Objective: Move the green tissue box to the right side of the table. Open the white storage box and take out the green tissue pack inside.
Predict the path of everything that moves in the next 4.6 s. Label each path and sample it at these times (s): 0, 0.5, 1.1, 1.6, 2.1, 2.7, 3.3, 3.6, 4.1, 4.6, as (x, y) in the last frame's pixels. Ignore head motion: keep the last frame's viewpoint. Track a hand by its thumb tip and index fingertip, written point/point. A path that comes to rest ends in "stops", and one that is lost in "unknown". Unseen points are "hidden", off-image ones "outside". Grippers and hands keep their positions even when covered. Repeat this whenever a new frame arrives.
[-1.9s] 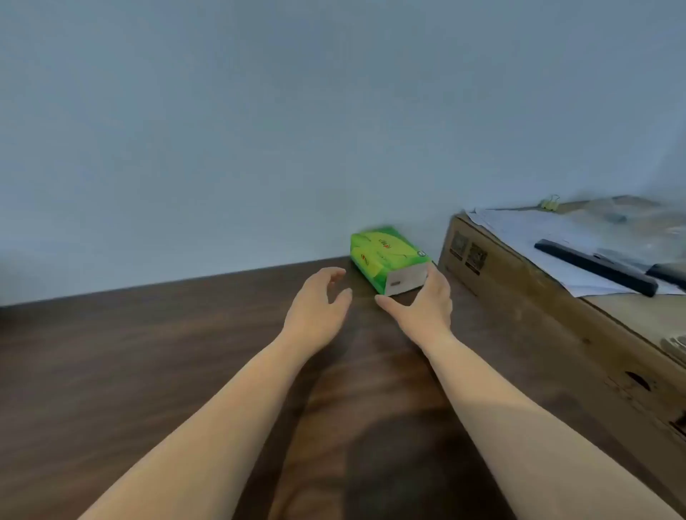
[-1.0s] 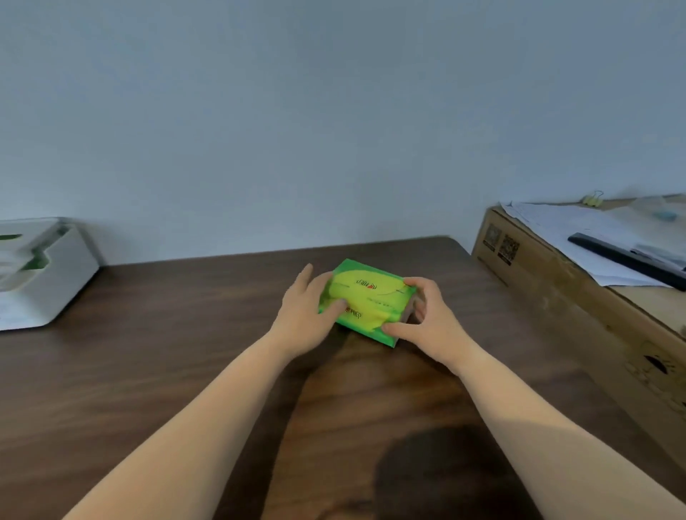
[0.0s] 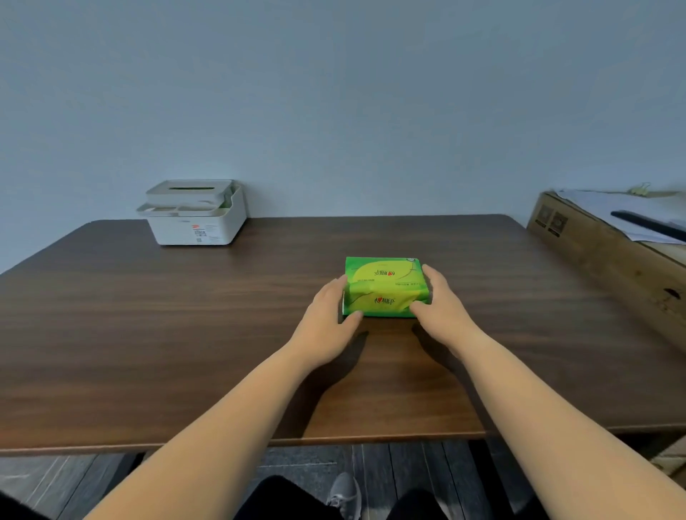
white storage box: (196, 224) (196, 224) (196, 224) (207, 236) (211, 247) (224, 287) (236, 304) (230, 294) (227, 293) (222, 294)
white slotted lid: (188, 194) (188, 194) (188, 194) (198, 200) (203, 209) (218, 238) (233, 249) (155, 239) (123, 298) (132, 300)
left hand: (361, 311)/(352, 271) (238, 298)/(225, 265) (169, 254)/(157, 230) (170, 234)/(169, 212) (165, 242)/(166, 221) (172, 276)/(177, 264) (186, 283)/(191, 282) (115, 275)/(118, 278) (130, 304)/(130, 312) (151, 299)/(148, 298)
right hand: (415, 304)/(417, 264) (322, 269)/(320, 253) (224, 249)/(230, 232) (214, 215)/(215, 212) (221, 227)/(222, 231) (244, 273)/(244, 278) (263, 296)/(260, 299) (248, 289)/(252, 292) (235, 286)/(240, 294) (233, 283)/(239, 291)

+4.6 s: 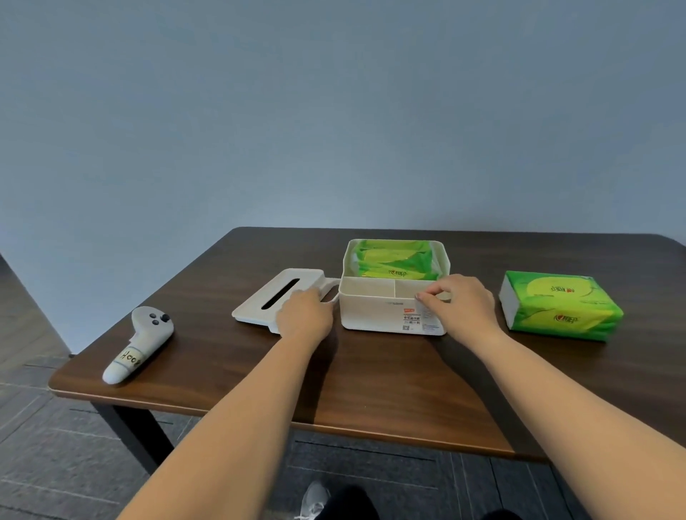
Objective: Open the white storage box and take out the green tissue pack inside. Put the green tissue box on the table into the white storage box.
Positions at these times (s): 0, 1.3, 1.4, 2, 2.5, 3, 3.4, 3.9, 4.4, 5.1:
full green tissue box: (560, 306) (560, 306) (560, 306) (560, 306) (550, 309) (539, 255) (420, 230) (393, 251) (387, 266) (379, 264)
flattened green tissue pack: (394, 259) (432, 211) (456, 204) (525, 259) (528, 264) stops
left hand: (329, 297)/(320, 296) (397, 209)/(403, 208) (415, 210)/(422, 207) (503, 263)/(494, 257) (559, 294)/(542, 296) (531, 280)/(515, 231) (413, 251)/(402, 212) (373, 256)/(367, 239) (376, 270)/(369, 279) (320, 313)/(305, 298)
right hand: (419, 287)/(420, 295) (474, 219)/(469, 221) (495, 217)/(489, 217) (579, 259)/(563, 252) (583, 287)/(589, 307) (570, 250)/(576, 259) (440, 237)/(450, 219) (408, 253)/(414, 228) (408, 266)/(415, 280) (380, 267)/(386, 275)

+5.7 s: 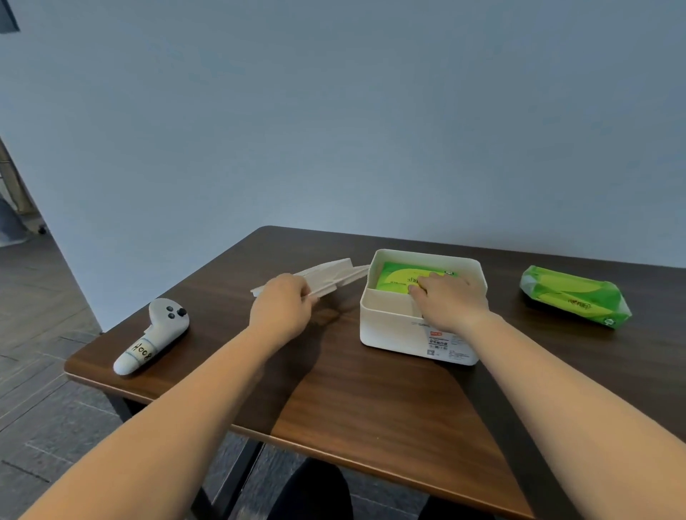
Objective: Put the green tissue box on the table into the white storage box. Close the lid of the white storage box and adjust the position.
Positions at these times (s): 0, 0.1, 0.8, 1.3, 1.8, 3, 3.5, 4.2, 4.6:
white slotted lid: (316, 279) (316, 254) (417, 238) (438, 252) (423, 268) (422, 275) (424, 278) stops
left hand: (315, 291)/(307, 297) (315, 271)/(309, 280) (393, 271)/(384, 275) (409, 281)/(403, 284) (387, 293)/(386, 294) (384, 262)/(381, 270) (389, 266)/(384, 273) (399, 277)/(383, 265) (411, 265)/(397, 249)
right hand: (414, 280)/(421, 295) (419, 281)/(425, 292) (478, 265)/(480, 270) (493, 274)/(486, 271) (456, 293)/(492, 254) (461, 279)/(459, 273) (461, 285)/(466, 291) (451, 281)/(460, 284) (442, 268)/(459, 255)

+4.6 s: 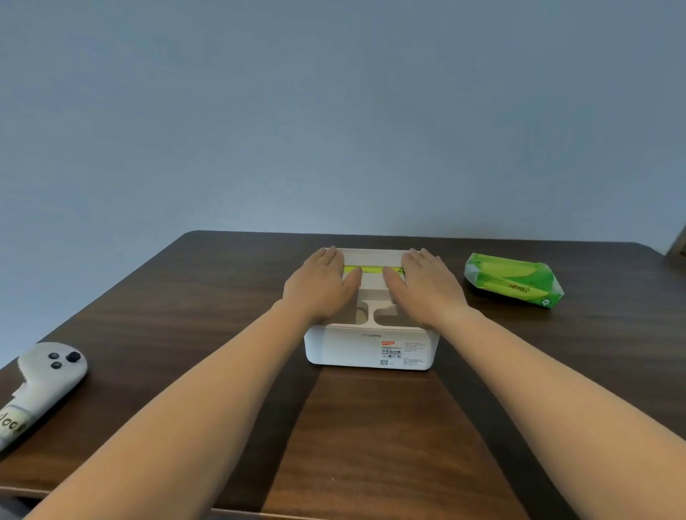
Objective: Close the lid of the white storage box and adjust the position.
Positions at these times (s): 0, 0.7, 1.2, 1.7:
white storage box: (371, 339) (371, 339) (375, 349) (397, 312)
white slotted lid: (372, 281) (372, 283) (374, 288) (394, 263)
left hand: (356, 267)/(340, 249) (349, 268)/(340, 272) (348, 329)/(333, 293) (370, 297)/(356, 266)
right hand: (388, 268)/(404, 251) (394, 268)/(404, 252) (397, 333)/(420, 294) (418, 305)/(427, 283)

